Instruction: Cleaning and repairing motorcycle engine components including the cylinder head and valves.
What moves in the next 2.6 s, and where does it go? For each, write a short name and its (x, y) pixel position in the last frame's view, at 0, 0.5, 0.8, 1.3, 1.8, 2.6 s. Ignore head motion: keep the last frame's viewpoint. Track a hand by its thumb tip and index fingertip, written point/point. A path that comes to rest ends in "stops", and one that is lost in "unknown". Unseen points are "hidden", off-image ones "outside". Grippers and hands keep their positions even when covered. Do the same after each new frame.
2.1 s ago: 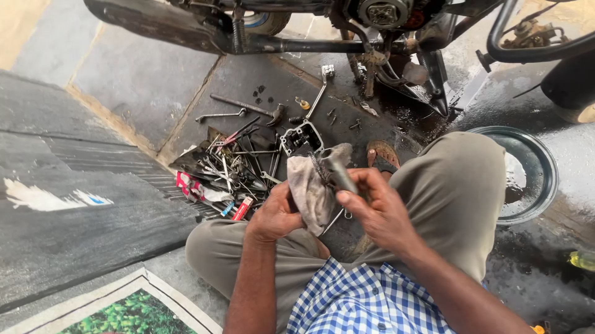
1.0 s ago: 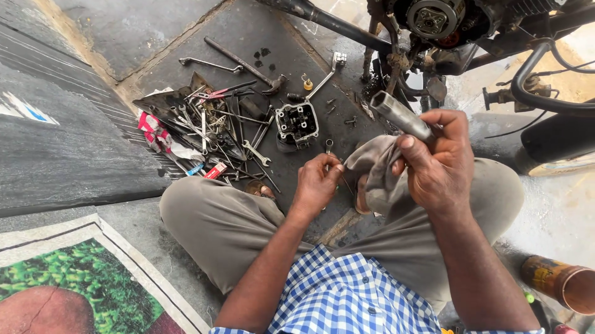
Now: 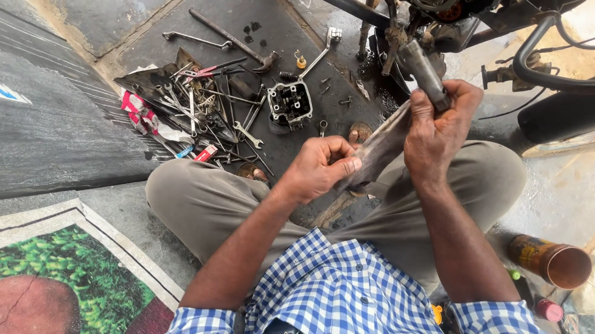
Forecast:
light grey rag: (379, 150) (350, 144) (363, 127) (377, 153) (350, 163) (347, 116)
metal tube socket: (424, 74) (395, 161) (380, 162) hidden hidden hidden
left hand: (355, 157)/(355, 160) (347, 159)/(344, 161) (369, 178)/(366, 168) (381, 166)/(360, 119) (355, 154)/(356, 142) (341, 137)/(338, 115)
right hand: (419, 91)/(441, 90) (404, 172)/(413, 158) (372, 170)/(380, 153) (376, 177)/(368, 145) (360, 184)/(357, 127) (353, 149)/(359, 132)

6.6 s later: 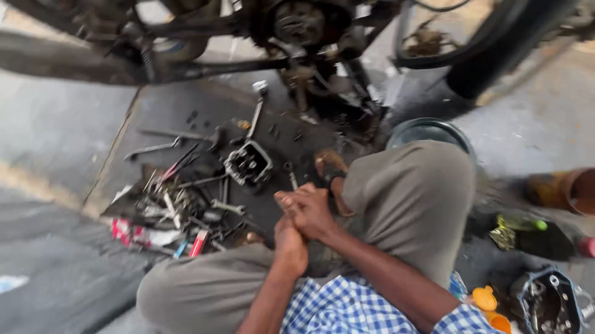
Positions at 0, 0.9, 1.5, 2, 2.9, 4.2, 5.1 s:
light grey rag: hidden (264, 239) (276, 236) (252, 224) (249, 217) (270, 177) (275, 203)
engine cylinder head: (248, 164) (248, 164) (248, 164) (257, 190) (260, 192) (204, 230) (174, 247)
left hand: (285, 211)/(301, 206) (263, 247)/(287, 239) (219, 222)/(190, 203) (234, 219)/(210, 206) (228, 222)/(206, 212) (192, 241)/(178, 232) (161, 261)/(157, 250)
right hand: (280, 205)/(276, 200) (252, 245)/(257, 239) (268, 235)/(270, 228) (246, 227)/(252, 220) (245, 221)/(247, 211) (266, 177)/(269, 172) (254, 221)/(234, 210)

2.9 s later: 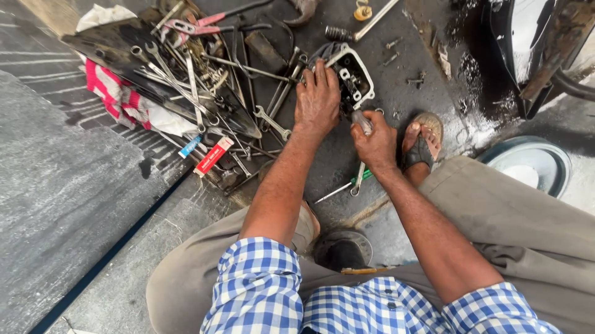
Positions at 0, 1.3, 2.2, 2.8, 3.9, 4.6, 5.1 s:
light grey rag: (362, 122) (421, 105) (380, 125) (388, 130) (388, 102) (406, 96) (390, 113)
engine cylinder head: (348, 80) (274, 64) (264, 73) (279, 81) (294, 61) (306, 72) (318, 82)
left hand: (328, 98)/(324, 64) (302, 93)/(283, 56) (304, 114)/(302, 89) (317, 117)/(313, 86) (336, 86)/(316, 67) (355, 101)/(328, 72) (351, 104)/(326, 74)
right hand: (355, 123)/(364, 113) (420, 102)/(424, 98) (349, 123)/(342, 89) (357, 120)/(354, 86) (389, 104)/(398, 77) (407, 95)/(418, 70) (389, 109)/(396, 93)

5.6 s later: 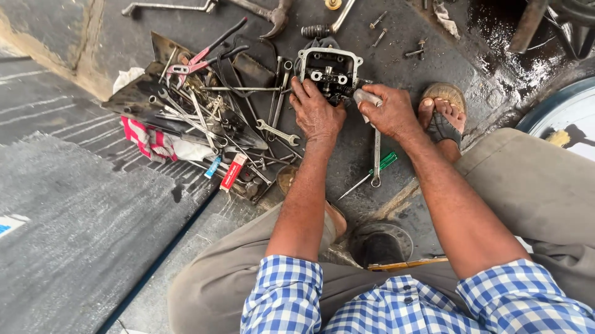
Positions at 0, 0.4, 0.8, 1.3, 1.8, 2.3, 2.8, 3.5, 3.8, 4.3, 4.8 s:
engine cylinder head: (329, 74) (328, 75) (328, 74) (333, 76) (331, 79) (331, 73) (332, 72) (333, 69) (334, 70) (334, 72) (340, 80)
left hand: (340, 102)/(305, 80) (343, 105)/(306, 82) (343, 105)/(306, 82) (337, 98)/(308, 83) (318, 61)/(301, 58) (318, 69)/(301, 61) (318, 69)/(298, 60) (325, 69)/(302, 58) (326, 70)/(302, 58) (327, 73)/(306, 63) (327, 79)/(307, 69)
right hand: (361, 103)/(364, 88) (361, 106)/(361, 88) (359, 104)/(360, 88) (360, 108)/(363, 93) (357, 105)/(359, 91) (358, 106)/(356, 88) (355, 105)/(355, 88) (356, 102)/(356, 88) (356, 104)/(357, 90) (356, 109)/(355, 94) (362, 115)/(362, 101)

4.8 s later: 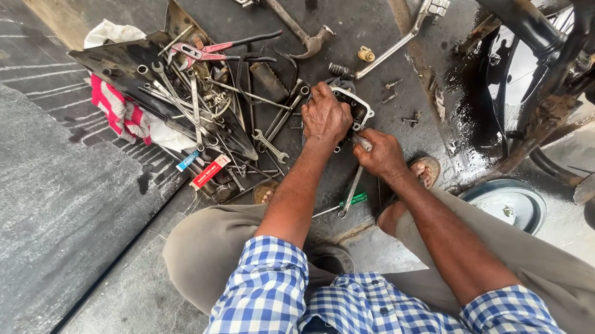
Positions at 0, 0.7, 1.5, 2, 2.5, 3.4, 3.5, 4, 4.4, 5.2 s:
light grey rag: (362, 143) (370, 146) (360, 135) (365, 132) (367, 134) (365, 133) (365, 136) (367, 137) (365, 137) (377, 129)
engine cylinder head: (350, 109) (346, 110) (349, 105) (351, 105) (353, 105) (350, 102) (350, 105) (351, 111) (350, 109) (347, 96)
left hand: (338, 103)/(321, 86) (335, 99)/(320, 84) (339, 98)/(322, 82) (343, 95)/(323, 74) (347, 97)/(329, 81) (341, 95)/(324, 81) (342, 97)/(325, 81) (344, 97)/(327, 75) (347, 96)/(331, 80) (350, 84)/(325, 74)
right hand: (358, 147)/(360, 135) (364, 150)/(369, 132) (358, 141)/(360, 130) (359, 133)/(361, 123) (362, 136)/(364, 127) (361, 138)/(361, 127) (361, 139)/(362, 127) (360, 132)/(363, 128) (362, 133)/(364, 126) (371, 133)/(372, 123)

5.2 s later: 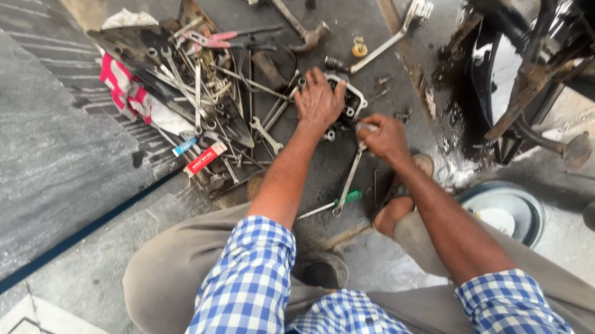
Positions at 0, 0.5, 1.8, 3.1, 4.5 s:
light grey rag: (366, 129) (387, 160) (345, 190) outside outside
small round valve spring retainer: hidden hidden hidden (453, 309) (462, 328)
left hand: (340, 83)/(317, 75) (350, 144)/(344, 129) (340, 165)/(345, 173) (439, 308)/(447, 301) (454, 326)/(459, 325)
right hand: (360, 132)/(362, 124) (389, 155)/(387, 141) (355, 129)/(361, 118) (447, 321)/(459, 304) outside/(472, 333)

